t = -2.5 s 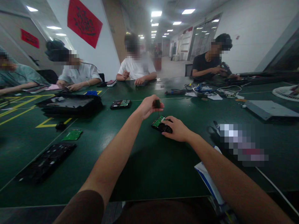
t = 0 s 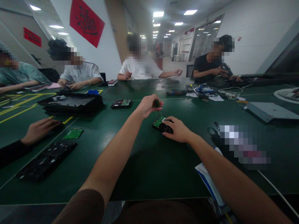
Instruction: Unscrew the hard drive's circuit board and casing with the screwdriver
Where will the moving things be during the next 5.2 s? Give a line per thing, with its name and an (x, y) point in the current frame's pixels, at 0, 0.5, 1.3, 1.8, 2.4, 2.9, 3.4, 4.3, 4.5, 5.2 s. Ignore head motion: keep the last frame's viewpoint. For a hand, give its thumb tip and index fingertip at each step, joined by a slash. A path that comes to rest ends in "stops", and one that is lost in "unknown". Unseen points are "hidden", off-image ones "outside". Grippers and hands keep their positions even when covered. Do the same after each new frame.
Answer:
black and yellow screwdriver: (157, 106) (155, 105) (155, 105) (155, 105) (155, 105) (155, 105) (155, 105) (158, 105) (157, 104) (152, 97)
black hard drive with green circuit board: (163, 126) (163, 125) (163, 125) (163, 125) (163, 125) (163, 125) (163, 125) (163, 125) (164, 126) (165, 131)
right hand: (164, 133)/(162, 122) (164, 133)/(162, 122) (164, 133)/(163, 122) (164, 134)/(162, 122) (164, 133)/(162, 121) (164, 133)/(162, 121) (164, 133)/(162, 122) (164, 133)/(163, 122) (162, 133)/(163, 122) (180, 120)/(179, 119)

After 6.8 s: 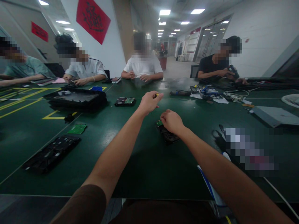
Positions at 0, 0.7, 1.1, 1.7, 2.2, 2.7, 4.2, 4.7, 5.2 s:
black and yellow screwdriver: (156, 96) (150, 125) (155, 124) (156, 99) (162, 99) (162, 100) (167, 103) stops
black hard drive with green circuit board: (169, 133) (169, 130) (172, 130) (172, 131) (172, 129) stops
left hand: (164, 94)/(162, 98) (159, 120)/(158, 123) (163, 117)/(162, 118) (160, 101)/(162, 93) (166, 100)/(167, 93) (166, 101)/(167, 94) (171, 104)/(172, 96) (172, 105)/(173, 97) (172, 106)/(175, 98)
right hand: (162, 117)/(162, 119) (175, 120)/(171, 119) (177, 121)/(175, 117) (172, 121)/(173, 118) (174, 120)/(174, 117) stops

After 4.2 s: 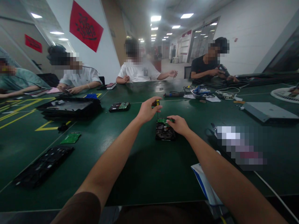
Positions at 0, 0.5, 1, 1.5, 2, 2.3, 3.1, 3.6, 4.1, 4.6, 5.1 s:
black and yellow screwdriver: (157, 106) (158, 106) (159, 107) (157, 105) (156, 107) (156, 107) (156, 107) (156, 108) (158, 108) (154, 107) (150, 107)
left hand: (161, 106)/(162, 99) (163, 107)/(163, 100) (162, 108)/(165, 100) (162, 103)/(162, 101) (161, 101)/(161, 103) (161, 102)/(163, 102) (161, 102)/(162, 101) (159, 100)/(159, 102) (163, 100)/(163, 103) (156, 99)/(159, 101) (149, 99)/(152, 101)

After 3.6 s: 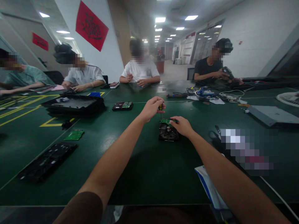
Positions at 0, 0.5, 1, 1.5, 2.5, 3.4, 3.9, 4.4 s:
black and yellow screwdriver: (161, 108) (162, 109) (159, 108) (154, 108) (153, 102) stops
left hand: (164, 100)/(164, 102) (168, 101)/(167, 103) (160, 99)/(163, 102) (153, 99)/(157, 101) (157, 98)/(155, 99) (160, 100)/(158, 101) stops

